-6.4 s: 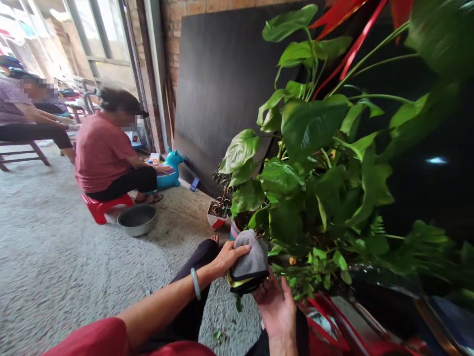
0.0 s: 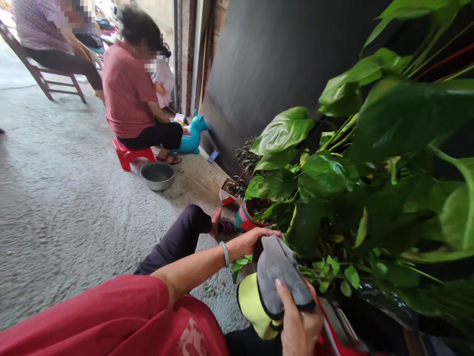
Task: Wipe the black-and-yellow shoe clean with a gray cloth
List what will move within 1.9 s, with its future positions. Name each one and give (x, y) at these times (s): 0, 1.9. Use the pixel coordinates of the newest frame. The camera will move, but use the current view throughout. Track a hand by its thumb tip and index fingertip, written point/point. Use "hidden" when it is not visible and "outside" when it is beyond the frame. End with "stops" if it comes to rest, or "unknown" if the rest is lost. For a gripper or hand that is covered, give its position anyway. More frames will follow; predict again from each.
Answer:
gray and yellow cloth: (276, 284) (258, 274)
left hand: (274, 234)/(280, 236) (264, 232)/(271, 240)
right hand: (280, 278)/(291, 277) (264, 271)/(270, 264)

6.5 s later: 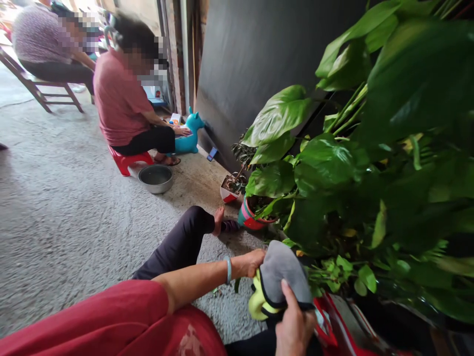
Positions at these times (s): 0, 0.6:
gray and yellow cloth: (279, 280) (300, 289)
left hand: (281, 258)/(282, 259) (298, 258)/(299, 260)
right hand: (283, 281)/(290, 279) (307, 287)/(311, 284)

